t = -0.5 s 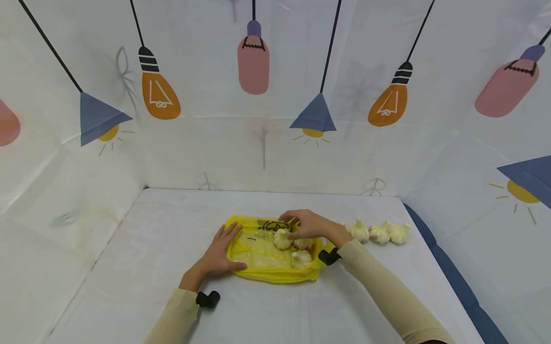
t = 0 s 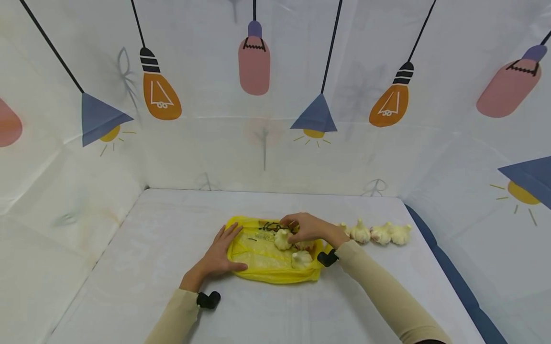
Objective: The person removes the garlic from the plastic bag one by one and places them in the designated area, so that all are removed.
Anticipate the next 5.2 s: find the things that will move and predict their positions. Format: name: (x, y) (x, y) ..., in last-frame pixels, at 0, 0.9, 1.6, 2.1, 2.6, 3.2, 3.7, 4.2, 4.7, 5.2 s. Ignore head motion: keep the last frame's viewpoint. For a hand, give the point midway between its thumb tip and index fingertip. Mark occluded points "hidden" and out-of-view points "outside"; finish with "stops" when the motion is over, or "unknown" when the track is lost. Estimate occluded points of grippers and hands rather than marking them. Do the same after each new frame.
white garlic bulb: (283, 240) (283, 240) (285, 228) (292, 225) (302, 229) (324, 235) (336, 239) (345, 240) (355, 242) (364, 245)
right hand: (283, 236) (283, 239) (287, 226) (297, 224) (308, 229) (333, 238) (345, 242) (353, 244) (364, 246) (373, 249)

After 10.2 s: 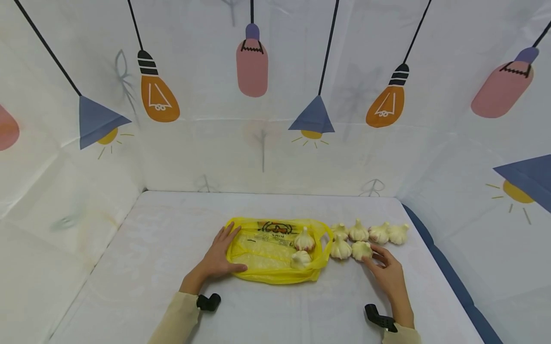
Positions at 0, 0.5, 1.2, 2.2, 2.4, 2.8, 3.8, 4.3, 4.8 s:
right hand: (370, 253) (371, 252) (374, 246) (324, 240) (315, 238) (301, 237) (305, 239) (299, 243) (296, 244)

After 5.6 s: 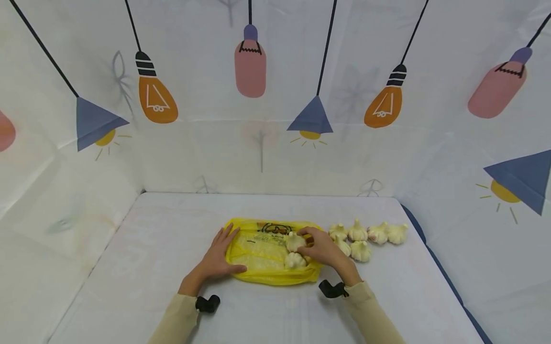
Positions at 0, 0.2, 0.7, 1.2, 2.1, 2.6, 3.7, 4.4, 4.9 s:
purple-streaked garlic bulb: (295, 243) (297, 242) (298, 239) (304, 239) (318, 235) (332, 232) (360, 235) (383, 239) (386, 243)
right hand: (297, 246) (298, 244) (301, 241) (307, 241) (324, 239) (339, 237) (369, 239) (392, 244) (396, 248)

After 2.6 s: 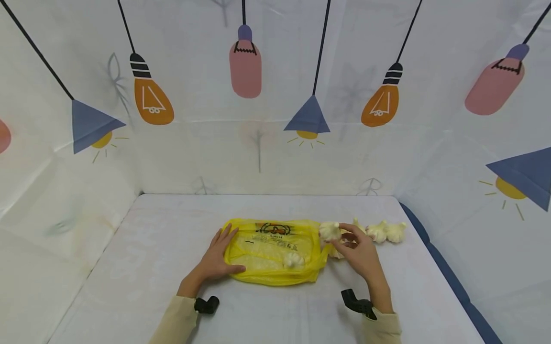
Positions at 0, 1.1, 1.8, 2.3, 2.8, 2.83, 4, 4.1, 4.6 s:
purple-streaked garlic bulb: (330, 232) (357, 234) (380, 239) (384, 242) (383, 247) stops
right hand: (337, 236) (366, 239) (390, 243) (394, 247) (392, 253) stops

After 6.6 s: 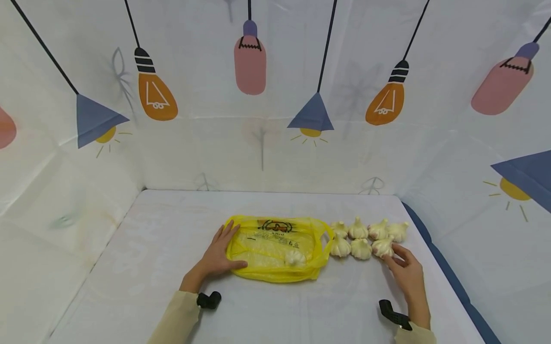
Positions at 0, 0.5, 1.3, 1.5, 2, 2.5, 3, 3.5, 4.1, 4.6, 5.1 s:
right hand: (393, 252) (392, 253) (394, 240) (389, 237) (354, 235) (319, 241) (297, 254) (290, 261) (290, 264) (289, 263) (290, 249)

